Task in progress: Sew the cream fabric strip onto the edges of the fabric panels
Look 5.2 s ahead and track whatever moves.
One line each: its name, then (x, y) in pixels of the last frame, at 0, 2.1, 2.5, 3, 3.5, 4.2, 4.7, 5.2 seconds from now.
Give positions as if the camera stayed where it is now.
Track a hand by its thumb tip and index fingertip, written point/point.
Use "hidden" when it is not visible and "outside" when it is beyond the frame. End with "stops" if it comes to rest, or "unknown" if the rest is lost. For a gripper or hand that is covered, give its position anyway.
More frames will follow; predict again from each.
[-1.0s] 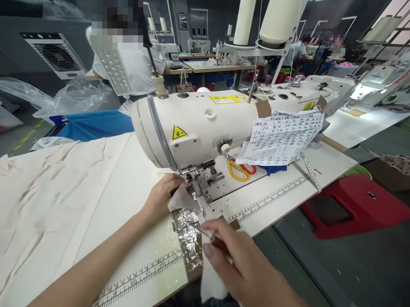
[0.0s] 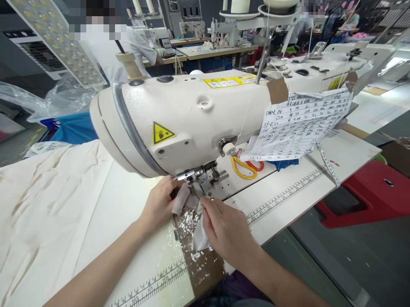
wooden-handled awl: (201, 201) (246, 269) (239, 255) (226, 237) (217, 225) (205, 232) (206, 225) (203, 204)
sheer white fabric panel: (192, 213) (216, 271) (214, 259) (205, 250) (200, 242) (190, 237) (190, 225) (189, 217)
left hand: (185, 186)/(183, 189) (183, 202)/(193, 190) (180, 204)/(195, 195) (183, 205)/(195, 199) (184, 207)/(195, 199) (186, 202)/(191, 191) (182, 187)/(186, 190) (182, 188)/(186, 190)
right hand: (206, 211)/(200, 201) (233, 273)/(225, 271) (227, 254)/(219, 254) (218, 241)/(209, 236) (213, 228)/(203, 224) (200, 238)/(186, 232) (206, 234)/(201, 218) (209, 210)/(202, 201)

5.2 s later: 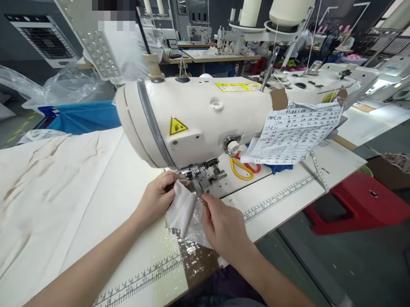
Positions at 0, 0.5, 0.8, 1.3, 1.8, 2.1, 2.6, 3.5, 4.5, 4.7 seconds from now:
wooden-handled awl: (201, 200) (199, 198) (198, 196) (199, 194) (199, 195) (216, 254) (213, 243) (209, 226) (201, 222) (204, 223)
sheer white fabric panel: (187, 211) (186, 211) (185, 210) (188, 211) (188, 214) (193, 237) (201, 217) (201, 233) (185, 223) (185, 215)
left hand: (182, 183)/(185, 186) (184, 184)/(185, 187) (182, 184)/(184, 186) (179, 187)/(184, 182) (181, 186)/(186, 188) (185, 195)/(195, 192) (183, 212)/(197, 193) (191, 213)/(197, 193) (178, 196)/(187, 185) (192, 210)/(195, 193)
right hand: (207, 206)/(200, 197) (204, 207)/(199, 195) (204, 209)/(198, 197) (204, 207)/(199, 197) (205, 205)/(200, 194) (219, 259)/(210, 250) unknown

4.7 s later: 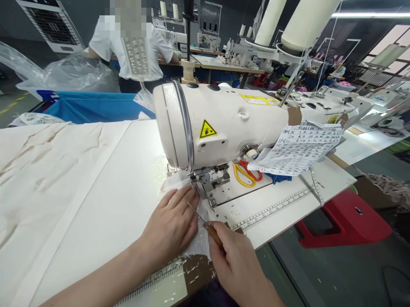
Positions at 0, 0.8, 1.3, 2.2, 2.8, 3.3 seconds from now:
wooden-handled awl: (208, 227) (241, 218) (240, 219) (203, 229) (195, 207) (196, 222)
sheer white fabric panel: (192, 217) (185, 187) (179, 183) (171, 169) (171, 165) (153, 167)
cream fabric strip: (211, 215) (211, 215) (211, 215) (204, 207) (201, 200) (196, 208)
left hand: (197, 212)/(200, 195) (198, 216)/(201, 200) (199, 219)/(202, 202) (190, 205)/(195, 189) (188, 200)/(192, 186) (152, 224)/(165, 210)
right hand: (214, 238)/(203, 236) (235, 221)/(226, 215) (235, 220)/(226, 215) (199, 224)/(190, 217) (201, 217)/(193, 202) (197, 240)/(193, 214)

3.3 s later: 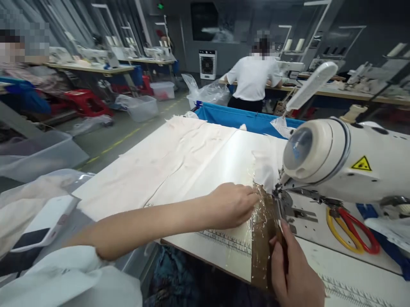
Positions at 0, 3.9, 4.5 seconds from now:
wooden-handled awl: (280, 232) hidden outside

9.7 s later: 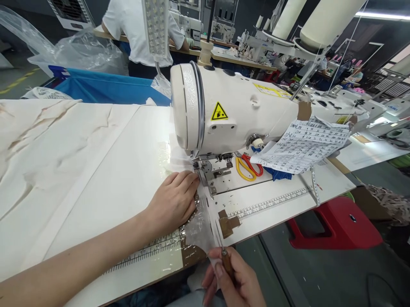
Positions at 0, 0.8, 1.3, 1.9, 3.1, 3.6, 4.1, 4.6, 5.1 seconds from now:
wooden-handled awl: (225, 257) (213, 264) (201, 272) (207, 194) (208, 198) (215, 214) (222, 231) (230, 251) (223, 230)
sheer white fabric panel: (204, 222) (206, 222) (191, 220) (197, 199) (198, 203) (220, 247) (219, 252) (211, 250) (206, 242)
left hand: (194, 194)/(199, 181) (194, 194)/(201, 181) (189, 173)/(193, 176) (195, 176)/(195, 177) (192, 177)/(196, 179) (193, 189)/(200, 179) (189, 188)/(200, 180) (189, 186)/(202, 178) (186, 184)/(200, 180)

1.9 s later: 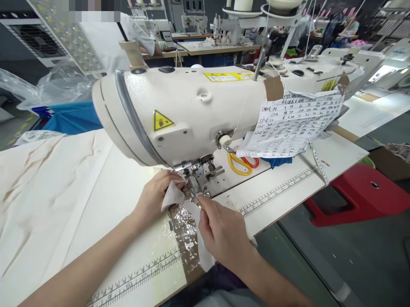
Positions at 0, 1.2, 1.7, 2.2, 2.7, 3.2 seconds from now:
wooden-handled awl: (198, 201) (201, 206) (210, 221) (220, 238) (232, 258) (220, 238)
sheer white fabric panel: (189, 209) (190, 213) (222, 254) (222, 259) (212, 260) (204, 253)
left hand: (183, 185)/(184, 186) (180, 187)/(186, 187) (184, 200)/(191, 187) (179, 199)/(191, 188) (179, 197)/(192, 184) (175, 196)/(191, 187)

